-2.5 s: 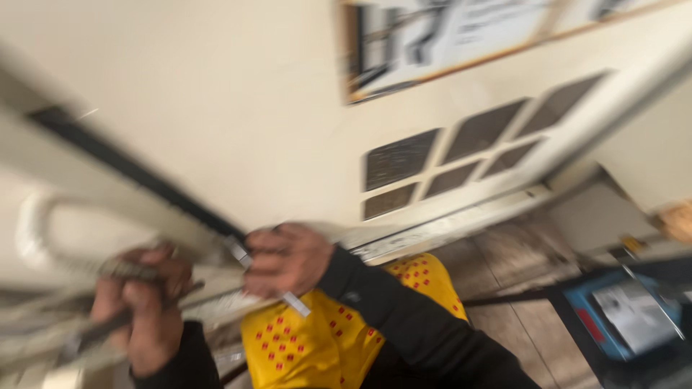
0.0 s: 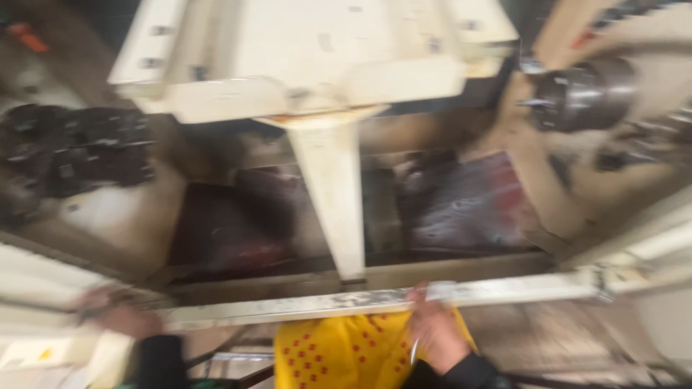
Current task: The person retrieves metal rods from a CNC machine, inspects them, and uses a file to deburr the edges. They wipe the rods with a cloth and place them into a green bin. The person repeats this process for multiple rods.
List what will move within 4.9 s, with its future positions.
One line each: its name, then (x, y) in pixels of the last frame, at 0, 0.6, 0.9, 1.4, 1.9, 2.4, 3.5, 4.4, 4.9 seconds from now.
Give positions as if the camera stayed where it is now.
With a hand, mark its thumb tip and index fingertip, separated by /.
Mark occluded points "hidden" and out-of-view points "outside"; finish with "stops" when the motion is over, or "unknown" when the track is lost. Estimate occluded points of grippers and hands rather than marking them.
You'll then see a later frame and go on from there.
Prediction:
steel rod: (417, 335) (301, 304) (298, 308) (295, 299) (208, 161) (174, 137) (160, 139) hidden hidden
steel rod: (114, 303) hidden hidden hidden hidden (228, 290) (227, 288) (399, 272) (499, 263)
steel rod: hidden (173, 158) (188, 161) (228, 280) (217, 276) (221, 277) (220, 275) (206, 301) (471, 253)
left hand: (86, 287)/(94, 275) (159, 152)/(157, 147) (186, 158)/(185, 161) (230, 288)/(236, 268) (224, 287)/(215, 265) (229, 285)/(220, 268) (228, 285)/(217, 267) (211, 281)/(214, 282) (479, 250)/(486, 245)
right hand: (419, 300)/(417, 294) (302, 294)/(295, 284) (293, 299)/(291, 285) (305, 300)/(295, 284) (215, 155)/(239, 142) (167, 135)/(193, 117) (148, 159)/(172, 112) (315, 327)/(313, 313) (488, 271)/(490, 259)

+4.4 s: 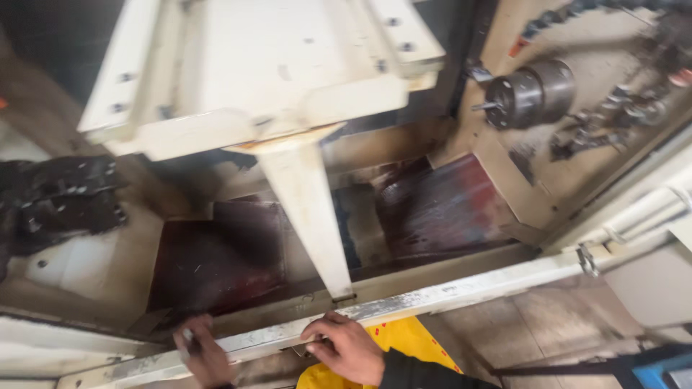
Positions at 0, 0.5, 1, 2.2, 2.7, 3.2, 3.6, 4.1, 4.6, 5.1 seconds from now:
steel rod: (383, 281) (486, 255) (470, 261) (471, 241) (484, 107) (482, 108) (483, 109) (484, 109) (478, 108) (485, 107)
steel rod: (191, 343) (447, 251) (464, 142) (402, 279) (412, 288) (412, 292) (411, 289) (413, 285) (410, 282) (405, 291)
steel rod: (484, 106) (484, 106) (482, 109) (421, 266) (419, 267) (420, 267) (420, 263) (420, 262) (419, 263) (412, 272)
left hand: (195, 320)/(198, 322) (454, 248)/(460, 242) (463, 108)/(467, 114) (408, 274)/(416, 251) (409, 299)/(411, 264) (409, 299)/(410, 269) (409, 299)/(411, 266) (411, 292)/(413, 264) (407, 290)/(411, 261) (408, 283)/(406, 269)
right hand: (308, 350)/(304, 336) (468, 267)/(468, 255) (462, 267)/(464, 251) (463, 245)/(469, 227) (456, 126)/(433, 121) (497, 115)/(473, 113) unknown

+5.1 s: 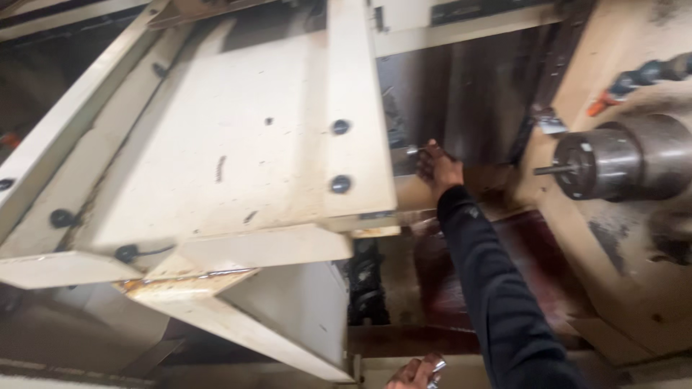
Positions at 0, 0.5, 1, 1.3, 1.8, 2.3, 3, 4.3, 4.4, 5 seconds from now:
cream sliding machine door: outside outside outside outside (475, 375) (387, 366) (382, 373) (424, 341) (430, 345) outside
steel rod: (431, 381) (433, 378) (431, 369) (431, 371) outside outside outside outside outside outside
steel rod: (438, 367) (439, 361) (437, 357) (440, 360) outside outside outside outside outside outside
left hand: (437, 369)/(437, 351) (428, 386)/(435, 348) (437, 365)/(435, 347) (441, 369)/(437, 352) outside outside outside outside/(243, 377) outside/(253, 378) outside
right hand: (430, 143)/(424, 146) (470, 164)/(467, 158) outside outside (493, 335)/(495, 323) (410, 330)/(414, 328) (365, 352)/(371, 346) (349, 370)/(347, 373) (346, 367)/(345, 372) outside

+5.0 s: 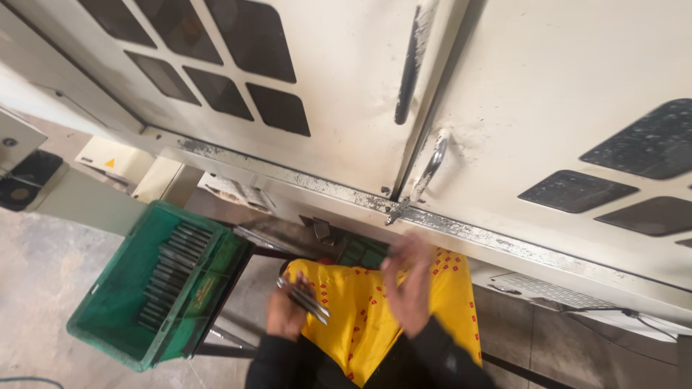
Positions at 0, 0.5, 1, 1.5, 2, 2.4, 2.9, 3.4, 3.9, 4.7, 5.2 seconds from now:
steel rod: (303, 303) (370, 294) (390, 313) (388, 313) (385, 313) (372, 317) (376, 302) (332, 304) (330, 308) (352, 322) (340, 309)
steel rod: (308, 298) (379, 288) (409, 295) (407, 295) (403, 295) (388, 308) (390, 298) (401, 320) (390, 320) (366, 309) (413, 291)
left hand: (289, 271)/(296, 266) (349, 272)/(368, 247) (381, 320)/(391, 290) (369, 312)/(386, 289) (382, 318)/(384, 289) (377, 315)/(380, 307) (378, 310)/(402, 296) (314, 300)/(352, 283) (315, 310)/(354, 295) (343, 307)/(370, 281) (327, 292)/(341, 270)
right hand: (387, 262)/(406, 235) (391, 309)/(375, 319) (421, 321)/(395, 308) (421, 322)/(396, 306) (416, 321)/(392, 316) (401, 337)/(388, 336) (402, 324)/(390, 314) (418, 335)/(415, 306) (409, 335)/(399, 314) (380, 322)/(383, 304) (407, 318)/(405, 297)

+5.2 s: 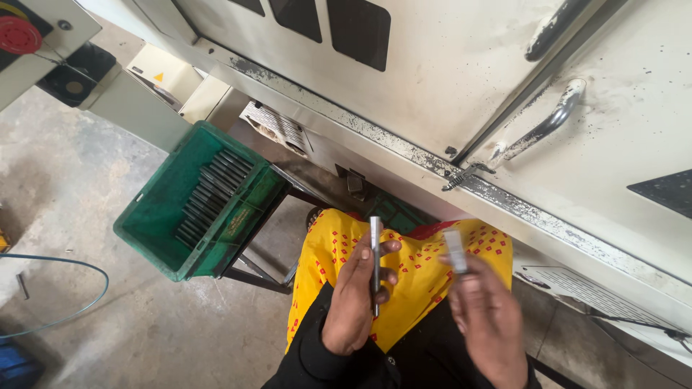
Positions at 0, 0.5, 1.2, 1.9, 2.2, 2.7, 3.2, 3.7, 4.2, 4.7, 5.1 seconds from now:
steel rod: (375, 266) (386, 274) (389, 276) (384, 269) (387, 271) (379, 276) (383, 280) (363, 282) (347, 294) (376, 265) (377, 259)
steel rod: (458, 265) (425, 295) (425, 296) (417, 293) (415, 290) (423, 311) (421, 304) (450, 306) (476, 308) outside outside
left hand: (366, 246)/(382, 227) (369, 257)/(400, 235) (374, 261)/(405, 241) (375, 264)/(404, 245) (376, 271)/(405, 245) (360, 267)/(404, 246) (363, 265)/(416, 258) (351, 266)/(382, 249) (331, 276)/(363, 267) (376, 242)/(399, 248) (380, 235)/(401, 244)
right hand: (447, 291)/(448, 269) (444, 315)/(438, 289) (447, 313)/(435, 289) (433, 316)/(427, 294) (433, 318)/(428, 299) (440, 329)/(428, 295) (437, 321)/(433, 300) (518, 297)/(499, 288) (479, 307)/(459, 296) outside outside

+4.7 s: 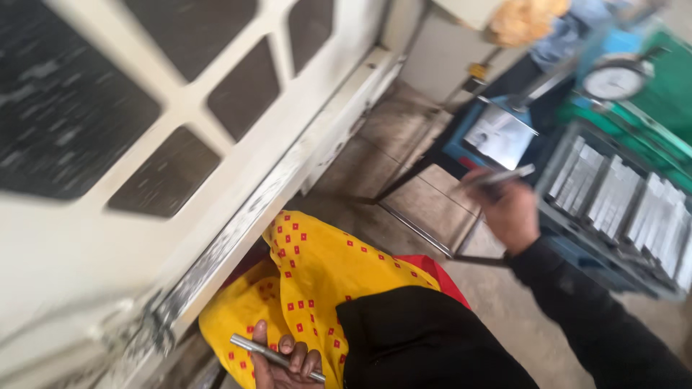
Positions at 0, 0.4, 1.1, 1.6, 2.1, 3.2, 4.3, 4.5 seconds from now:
steel rod: (277, 358) (275, 345) (291, 289) (281, 295) (279, 298) (286, 288) (290, 294) (294, 292)
steel rod: (501, 177) (530, 148) (522, 140) (530, 129) (532, 121) (529, 126) (536, 142) (533, 139)
left hand: (251, 355)/(262, 327) (249, 339)/(262, 316) (271, 284)/(285, 270) (259, 293)/(271, 279) (257, 295)/(269, 283) (266, 289)/(273, 265) (269, 289)/(271, 269) (274, 286)/(277, 266)
right hand: (468, 191)/(468, 183) (507, 157)/(514, 149) (498, 156)/(506, 151) (504, 146)/(514, 141) (507, 137)/(518, 137) (503, 133)/(504, 139) (514, 152)/(518, 144) (513, 149)/(519, 144)

